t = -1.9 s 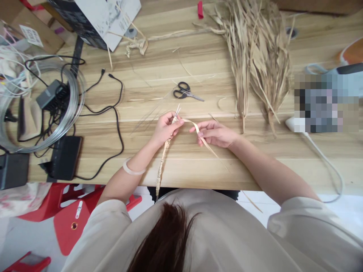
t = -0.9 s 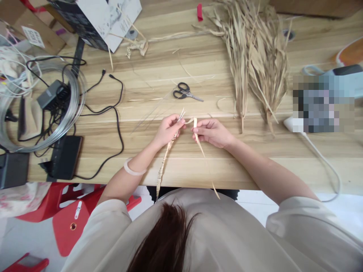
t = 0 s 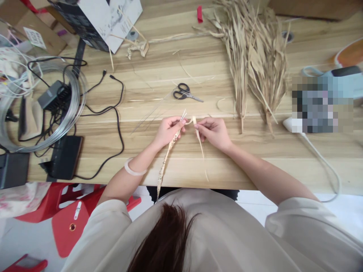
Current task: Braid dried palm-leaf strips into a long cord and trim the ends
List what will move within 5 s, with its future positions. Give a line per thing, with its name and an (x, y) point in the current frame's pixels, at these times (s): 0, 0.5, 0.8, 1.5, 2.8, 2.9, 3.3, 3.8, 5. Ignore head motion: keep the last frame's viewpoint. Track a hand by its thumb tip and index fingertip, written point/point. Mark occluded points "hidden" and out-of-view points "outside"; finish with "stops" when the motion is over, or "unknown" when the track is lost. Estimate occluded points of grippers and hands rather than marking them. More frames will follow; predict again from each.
left hand: (189, 121)/(189, 122) (186, 118)/(184, 117) (191, 123)/(188, 122) (196, 128)/(191, 127) (195, 132)/(191, 132) (195, 133)/(191, 133) stops
right hand: (194, 126)/(196, 129) (195, 124)/(199, 127) (194, 126)/(198, 128) (195, 129)/(201, 130) (192, 133)/(196, 137) stops

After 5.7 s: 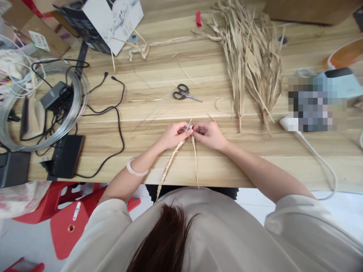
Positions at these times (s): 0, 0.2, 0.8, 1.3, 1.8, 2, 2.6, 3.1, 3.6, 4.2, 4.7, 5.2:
left hand: (194, 132)/(190, 135) (194, 132)/(190, 135) (194, 129)/(190, 133) (194, 126)/(191, 129) (192, 129)/(193, 125) (189, 124)/(193, 121) (191, 124)/(190, 129) (191, 127)/(192, 131) (193, 130)/(191, 138) (194, 131)/(190, 140) (193, 133)/(196, 120) (193, 132)/(196, 120)
right hand: (191, 133)/(194, 136) (191, 133)/(194, 136) (191, 132)/(193, 135) (193, 124)/(198, 126) (197, 118)/(199, 123) (199, 117)/(201, 121) (194, 126)/(199, 124) (194, 124)/(202, 123) (196, 125)/(200, 126) (197, 127)/(197, 131) stops

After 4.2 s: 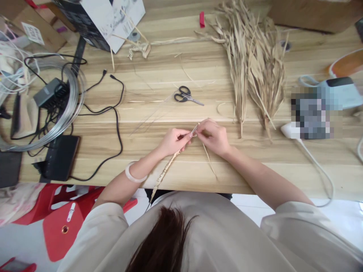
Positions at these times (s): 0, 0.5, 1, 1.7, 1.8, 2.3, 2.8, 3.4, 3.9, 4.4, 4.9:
left hand: (195, 136)/(190, 145) (194, 137)/(197, 124) (194, 137)/(198, 124) (193, 136)/(195, 128) (194, 136)/(195, 131) (192, 130)/(189, 129) (186, 124)/(184, 125) (190, 128)/(190, 131) (189, 130)/(190, 136) (191, 129)/(190, 133) (191, 129)/(191, 133)
right hand: (198, 131)/(199, 136) (199, 132)/(198, 137) (198, 133)/(197, 137) (199, 131)/(196, 134) (198, 131)/(194, 134) (194, 135)/(192, 133) (198, 137)/(197, 140) (192, 134)/(192, 137) (192, 136)/(197, 143) (192, 135)/(189, 130) (196, 135)/(188, 132)

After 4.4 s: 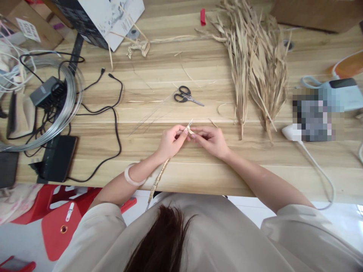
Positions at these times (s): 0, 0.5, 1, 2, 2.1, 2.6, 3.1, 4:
right hand: (192, 137)/(188, 131) (196, 136)/(188, 133) (196, 138)/(187, 131) (198, 135)/(190, 134) (196, 136)/(189, 132) (194, 137)/(188, 134) (196, 137)/(189, 137) (196, 130)/(196, 132)

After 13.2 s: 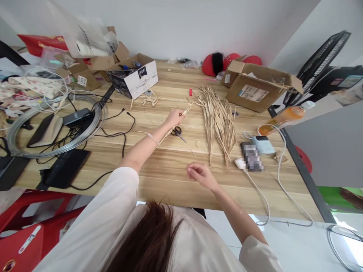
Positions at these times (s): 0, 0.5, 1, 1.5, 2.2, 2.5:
braided palm-leaf cord with loose end strip: (172, 128) (162, 167) (164, 164) stops
left hand: (186, 117)/(183, 121) (179, 146)/(177, 152) (179, 143)/(179, 148) (179, 141)/(175, 147) stops
right hand: (187, 168)/(187, 173) (198, 136)/(191, 141) (178, 147)/(179, 149) (181, 145)/(181, 148) (184, 143)/(186, 142) (183, 148)/(184, 148)

